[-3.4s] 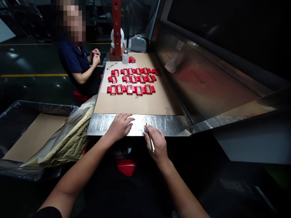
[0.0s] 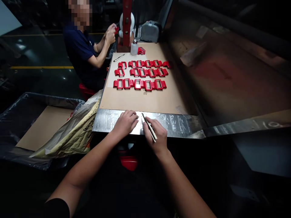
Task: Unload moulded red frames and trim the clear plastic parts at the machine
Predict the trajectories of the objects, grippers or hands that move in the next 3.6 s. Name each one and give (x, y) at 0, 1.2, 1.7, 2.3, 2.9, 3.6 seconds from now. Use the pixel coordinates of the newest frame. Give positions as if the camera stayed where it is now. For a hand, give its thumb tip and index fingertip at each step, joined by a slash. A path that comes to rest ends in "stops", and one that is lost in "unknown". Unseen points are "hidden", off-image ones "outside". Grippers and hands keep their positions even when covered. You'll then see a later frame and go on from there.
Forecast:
cream-handled trimming knife: (150, 128) (148, 142) (151, 153) (136, 126) (139, 138) (142, 144)
left hand: (138, 120)/(139, 118) (137, 122)/(138, 120) (138, 121)/(139, 119) (129, 123)/(131, 120) (130, 123)/(131, 121) (121, 118)/(123, 116)
right hand: (146, 124)/(144, 118) (144, 137)/(141, 130) (146, 145)/(142, 137) (133, 123)/(131, 117) (135, 134)/(132, 128) (137, 139)/(134, 133)

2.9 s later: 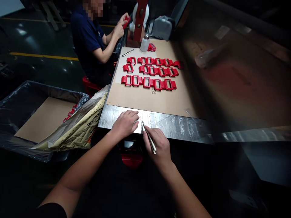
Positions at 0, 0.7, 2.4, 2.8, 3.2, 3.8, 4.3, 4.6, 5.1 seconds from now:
cream-handled trimming knife: (149, 138) (155, 145) hidden hidden hidden (133, 123) (131, 123) (131, 127) (130, 134)
left hand: (138, 121)/(139, 119) (130, 116)/(133, 114) (124, 130)/(130, 125) (119, 95)/(116, 93) (110, 127)/(107, 124) (121, 120)/(126, 114) stops
right hand: (145, 134)/(143, 127) (149, 139)/(146, 133) unknown

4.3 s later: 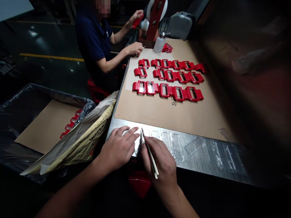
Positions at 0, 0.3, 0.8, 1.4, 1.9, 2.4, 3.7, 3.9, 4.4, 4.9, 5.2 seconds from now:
cream-handled trimming knife: (151, 155) (150, 162) (149, 176) (146, 182) (158, 217) (149, 160) (127, 178) (129, 183) (135, 183) (139, 211) outside
left hand: (133, 143)/(140, 134) (133, 143)/(140, 134) (133, 143)/(139, 134) (133, 144)/(142, 135) (131, 141)/(140, 132) (122, 142)/(127, 138) (123, 142)/(127, 136) (123, 143)/(128, 135) stops
right hand: (145, 147)/(143, 139) (146, 152)/(142, 144) (145, 163)/(142, 154) (143, 167)/(141, 159) (148, 186)/(147, 175) (146, 152)/(145, 144) (128, 166)/(124, 155) (129, 170)/(126, 158) (132, 169)/(128, 158) (134, 189)/(128, 177) (187, 201)/(187, 186)

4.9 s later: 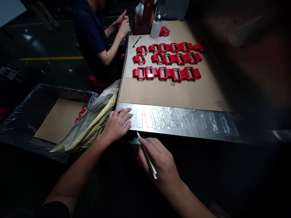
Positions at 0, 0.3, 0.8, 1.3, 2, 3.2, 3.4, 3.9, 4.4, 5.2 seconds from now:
cream-handled trimming knife: (147, 156) (186, 155) (233, 144) (219, 142) (243, 118) (189, 105) (189, 98) (187, 99) stops
clear plastic window with film: (231, 124) (231, 124) (231, 124) (231, 124) (231, 124) (231, 124) (231, 124) (231, 124) (227, 135) (219, 201)
left hand: (130, 121)/(133, 115) (130, 122)/(133, 115) (199, 139)/(203, 123) (190, 137)/(190, 123) (226, 146)/(226, 126) (185, 100)/(185, 98) (185, 97)/(184, 97) (219, 133)/(223, 127) (227, 142)/(234, 139) (217, 195)/(214, 195)
right hand: (142, 148)/(137, 140) (185, 151)/(184, 140) (243, 138)/(241, 129) (218, 140)/(223, 132) (243, 113)/(238, 106) (238, 140)/(236, 132) (237, 150)/(235, 144) (236, 147)/(231, 143) (235, 142)/(223, 145) outside

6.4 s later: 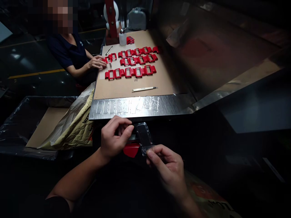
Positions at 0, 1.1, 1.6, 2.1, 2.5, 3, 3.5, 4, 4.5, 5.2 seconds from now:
clear plastic window with film: (145, 138) (153, 137) (149, 137) (143, 139) (135, 143) (137, 138) (137, 136) (137, 142) (134, 143) (133, 142)
left hand: (133, 128)/(132, 127) (154, 172)/(154, 174) (150, 149)/(138, 142) (146, 152)/(133, 137) (136, 147)/(125, 134) (114, 134)/(117, 139) (125, 171)/(137, 146) (116, 179)/(137, 147) (111, 162)/(129, 136) (115, 142)/(125, 127)
right hand: (148, 150)/(149, 158) (158, 148)/(157, 155) (153, 151)/(152, 155) (144, 153)/(144, 158) (136, 157)/(136, 160) (135, 149)/(136, 154) (136, 148)/(136, 152) (135, 150)/(139, 158) (132, 149)/(137, 157) (139, 147)/(144, 153)

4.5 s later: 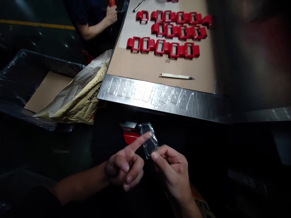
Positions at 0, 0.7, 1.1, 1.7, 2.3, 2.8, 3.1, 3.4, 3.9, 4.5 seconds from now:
clear plastic window with film: (149, 140) (146, 140) (220, 84) (214, 86) stops
clear plastic window with film: (185, 99) (185, 99) (185, 99) (185, 99) (190, 113) (189, 131) (170, 131) (169, 127) (170, 132) (169, 143)
left hand: (128, 167)/(151, 135) (136, 141)/(145, 121) (163, 110)/(164, 98) (186, 119)/(192, 105) (186, 114)/(192, 101) (205, 123)/(196, 124) (173, 120)/(166, 124) (163, 130)/(160, 135) (172, 113)/(165, 114) (178, 180)/(178, 183)
right hand: (152, 152)/(156, 163) (165, 155)/(166, 161) (242, 84)/(231, 95) (206, 112)/(194, 120) (204, 115)/(193, 120) (210, 144)/(201, 152) (181, 144)/(178, 146) (176, 141)/(176, 144) (175, 147)/(175, 150) (175, 149)/(175, 159)

